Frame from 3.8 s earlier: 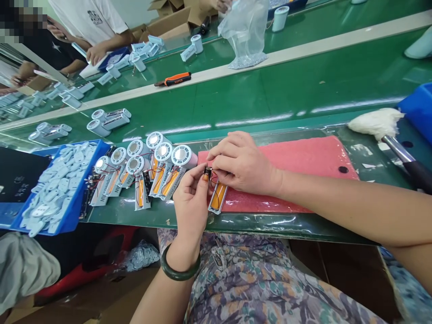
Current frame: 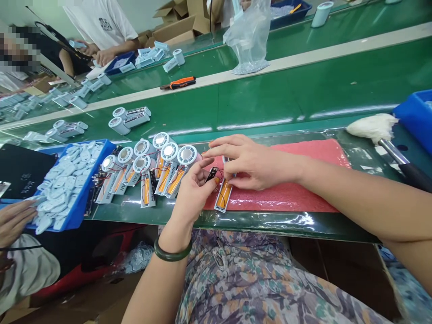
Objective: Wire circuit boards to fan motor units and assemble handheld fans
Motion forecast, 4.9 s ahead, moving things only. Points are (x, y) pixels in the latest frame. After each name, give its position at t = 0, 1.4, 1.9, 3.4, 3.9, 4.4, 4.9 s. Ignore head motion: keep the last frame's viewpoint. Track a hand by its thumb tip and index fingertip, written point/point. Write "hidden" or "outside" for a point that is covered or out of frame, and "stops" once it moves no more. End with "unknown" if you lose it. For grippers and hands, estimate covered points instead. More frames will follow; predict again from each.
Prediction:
left hand: (222, 180)/(215, 160) (213, 177)/(209, 168) (214, 175)/(211, 165) (214, 172)/(211, 165) (213, 174)/(211, 164) (213, 175)/(213, 164) (216, 176)/(212, 164)
right hand: (225, 177)/(226, 181) (223, 168)/(221, 173) (222, 161)/(218, 166) (224, 162)/(220, 168) (222, 163)/(219, 168) (218, 164)/(218, 168) (222, 164)/(221, 168)

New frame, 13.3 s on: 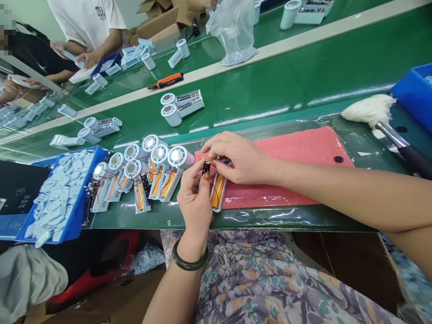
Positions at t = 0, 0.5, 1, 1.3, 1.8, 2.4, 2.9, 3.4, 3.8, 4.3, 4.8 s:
left hand: (207, 174)/(202, 161) (206, 174)/(206, 171) (204, 172)/(205, 172) (210, 174)/(200, 163) (204, 174)/(198, 162) (203, 177)/(198, 166) (205, 178)/(205, 175) (205, 176)/(204, 174) (207, 174)/(202, 165) stops
right hand: (214, 161)/(210, 166) (213, 165)/(212, 172) (208, 166)/(208, 172) (214, 165)/(210, 168) (216, 152)/(213, 159) (211, 170)/(211, 174) (210, 171)/(211, 175) (211, 172)/(211, 179) (215, 160)/(211, 165) (212, 162)/(209, 165) (210, 159)/(210, 164)

